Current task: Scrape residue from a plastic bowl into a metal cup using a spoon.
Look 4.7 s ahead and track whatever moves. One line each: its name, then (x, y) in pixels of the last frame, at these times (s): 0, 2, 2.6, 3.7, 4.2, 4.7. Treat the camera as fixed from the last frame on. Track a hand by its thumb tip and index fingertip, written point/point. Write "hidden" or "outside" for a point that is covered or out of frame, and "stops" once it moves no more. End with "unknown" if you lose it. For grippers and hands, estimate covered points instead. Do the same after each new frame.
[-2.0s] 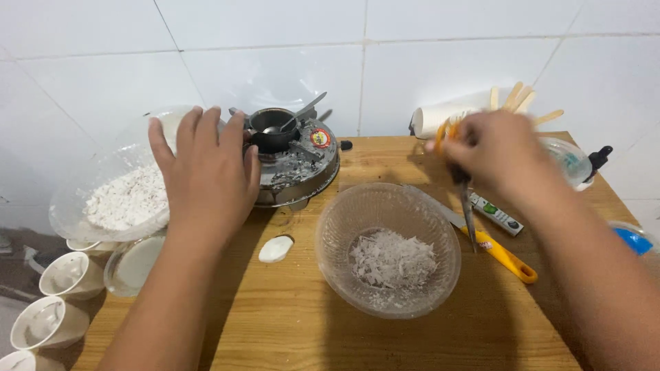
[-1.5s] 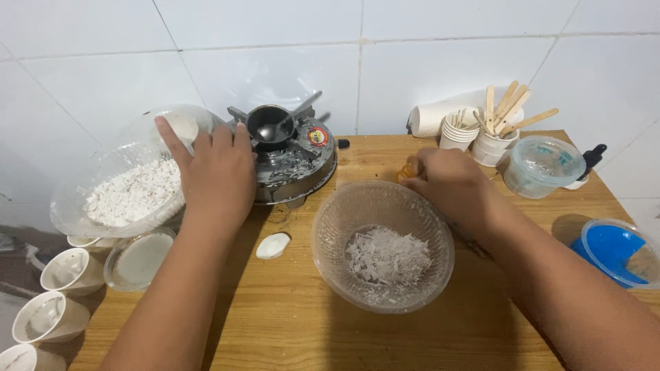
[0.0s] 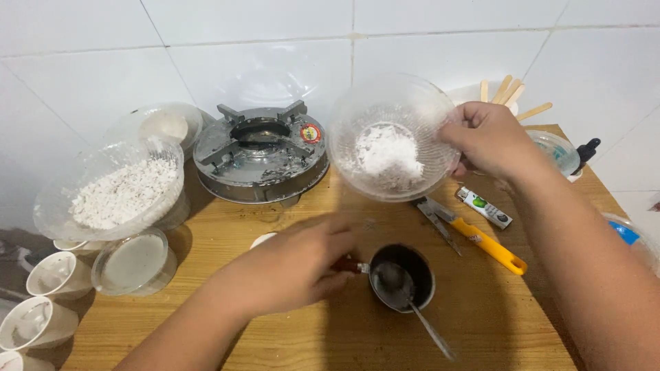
clear ribbed plastic bowl: (394, 137) (362, 177) (347, 194) (323, 179) (322, 170) (354, 195)
metal cup with wooden handle: (400, 277) (388, 284) stops
small metal spoon: (417, 311) (409, 313) (409, 313) (409, 313) (404, 259) (406, 191)
left hand: (357, 283)/(352, 264) (266, 236)/(250, 264) (273, 172)/(265, 134) (261, 175)/(276, 162) (269, 171)/(278, 154) (282, 188)/(297, 147)
right hand: (440, 136)/(441, 135) (401, 150)/(408, 153) (387, 150)/(391, 153) (435, 344)/(397, 316) (418, 241)/(417, 249) (450, 199)/(442, 198)

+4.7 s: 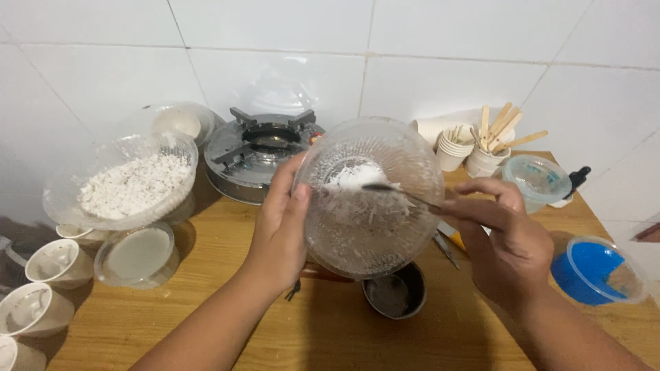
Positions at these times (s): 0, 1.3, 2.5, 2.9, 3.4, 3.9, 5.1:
clear ribbed plastic bowl: (369, 198) (388, 211) (379, 211) (374, 205) (373, 206) (379, 218) (373, 203)
small metal spoon: (415, 199) (415, 204) (387, 232) (383, 250) (400, 272) (429, 201) (432, 223)
left hand: (303, 185)/(316, 149) (327, 195)/(338, 162) (329, 197)/(336, 157) (319, 187)/(326, 156) (317, 185)/(327, 157) (325, 195)/(332, 175) (330, 199)/(324, 162)
right hand: (457, 210)/(450, 208) (461, 221)/(438, 214) (436, 249)/(408, 251) (426, 274)/(401, 276) (427, 309)/(412, 295) (476, 222)/(448, 214) (452, 206)/(435, 217)

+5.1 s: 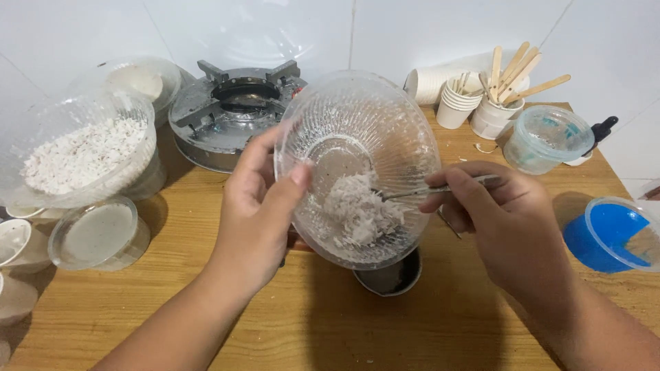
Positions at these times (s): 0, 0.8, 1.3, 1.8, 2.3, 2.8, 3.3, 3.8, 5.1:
clear ribbed plastic bowl: (357, 170) (330, 151) (324, 141) (348, 157) (357, 166) (359, 164) (329, 141) (336, 144) (369, 171)
small metal spoon: (428, 191) (432, 206) (427, 237) (479, 179) (430, 197) (423, 194) (437, 211) (450, 219) (387, 202)
left hand: (303, 166)/(297, 122) (281, 158)/(275, 107) (270, 159)/(260, 106) (299, 181)/(286, 117) (318, 181)/(300, 128) (322, 184)/(302, 124) (293, 164)/(272, 111) (290, 165)/(274, 113) (304, 176)/(308, 124)
right hand: (453, 170)/(433, 183) (475, 165)/(460, 186) (480, 244)/(446, 248) (547, 154)/(512, 179) (455, 165)/(443, 191) (456, 164)/(441, 188) (470, 158)/(455, 195) (551, 201)/(486, 220) (432, 244)/(404, 228)

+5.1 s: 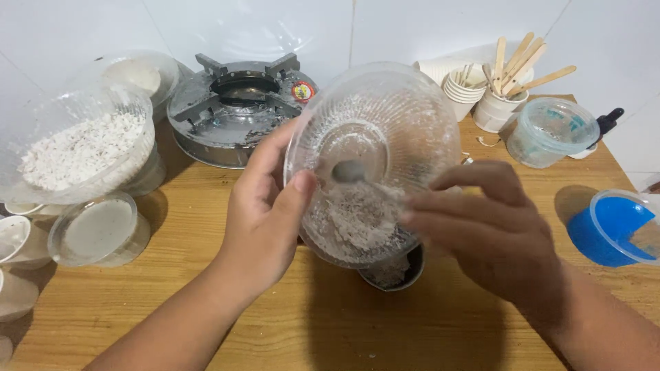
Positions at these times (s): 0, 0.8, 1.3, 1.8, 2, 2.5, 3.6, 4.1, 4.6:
clear ribbed plastic bowl: (371, 165) (367, 161) (367, 163) (371, 166) (372, 168) (362, 162) (363, 162) (379, 177) (382, 179)
small metal spoon: (390, 196) (379, 245) (383, 240) (381, 232) (375, 239) (382, 264) (398, 255) (380, 258) (385, 210)
left hand: (305, 170)/(309, 117) (301, 168)/(304, 115) (301, 170)/(306, 115) (300, 170)/(310, 117) (300, 174)/(309, 118) (293, 162)/(302, 112) (297, 166)/(303, 115) (305, 188)/(315, 124) (308, 185)/(320, 127)
right hand: (436, 239)/(407, 223) (417, 292)/(397, 272) (424, 302)/(397, 270) (421, 286)/(393, 261) (418, 292)/(391, 265) (434, 335)/(401, 292) (427, 325)/(402, 278) (415, 323)/(387, 278) (429, 268)/(393, 230)

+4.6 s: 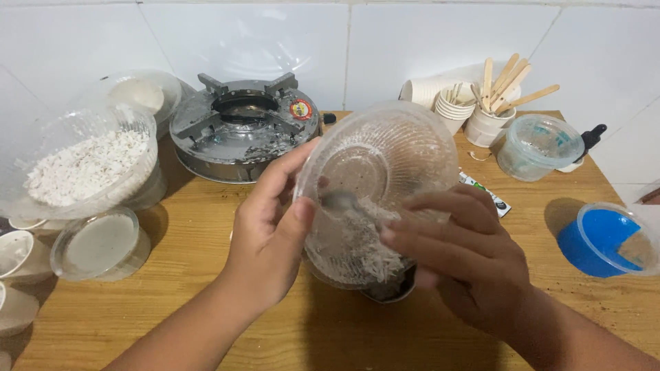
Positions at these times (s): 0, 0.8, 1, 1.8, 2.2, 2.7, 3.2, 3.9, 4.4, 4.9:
small metal spoon: (379, 223) (376, 204) (384, 227) (415, 197) (422, 183) (401, 235) (451, 206) (432, 251) (402, 267) (419, 220)
left hand: (306, 200)/(317, 145) (303, 202)/(316, 145) (302, 197)/(317, 145) (296, 190)/(304, 141) (294, 193)/(312, 145) (299, 187)/(313, 139) (293, 201)/(301, 139) (294, 212)/(299, 142) (299, 223)/(302, 146) (298, 214)/(304, 144)
right hand: (421, 279)/(388, 243) (428, 235)/(389, 217) (426, 238)/(390, 235) (438, 231)/(425, 227) (452, 205)/(443, 203) (419, 236)/(406, 237) (486, 207)/(451, 214) (454, 270)/(438, 267) (417, 301)/(402, 283) (470, 253)/(433, 229)

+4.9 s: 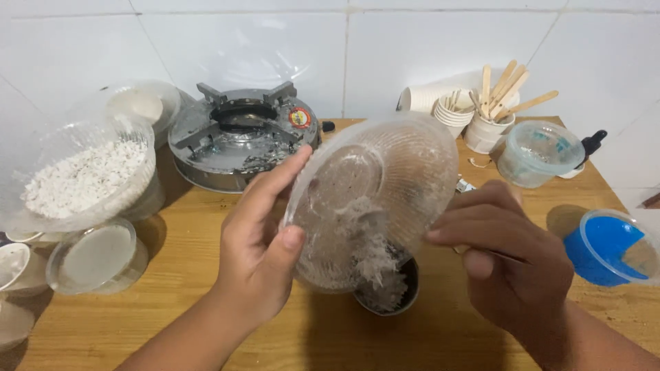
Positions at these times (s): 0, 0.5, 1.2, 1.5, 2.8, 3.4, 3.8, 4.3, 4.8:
clear ribbed plastic bowl: (369, 202) (372, 203) (373, 201) (373, 202) (373, 199) (379, 201) (383, 205) (384, 207) (389, 212)
small metal spoon: (418, 233) (414, 244) (415, 271) (419, 273) (450, 250) (416, 236) (399, 255) (430, 233) (414, 252)
left hand: (294, 228)/(301, 157) (294, 236)/(302, 157) (300, 236)/(301, 155) (301, 238)/(301, 158) (306, 237)/(302, 158) (307, 236)/(307, 160) (309, 242)/(314, 166) (308, 247)/(317, 168) (312, 259)/(322, 175)
right hand: (470, 267)/(432, 242) (439, 280)/(410, 257) (429, 312)/(409, 283) (444, 321)/(417, 290) (468, 273)/(446, 259) (446, 273)/(417, 253) (421, 281)/(393, 270) (446, 272)/(428, 250) (445, 280)/(417, 265)

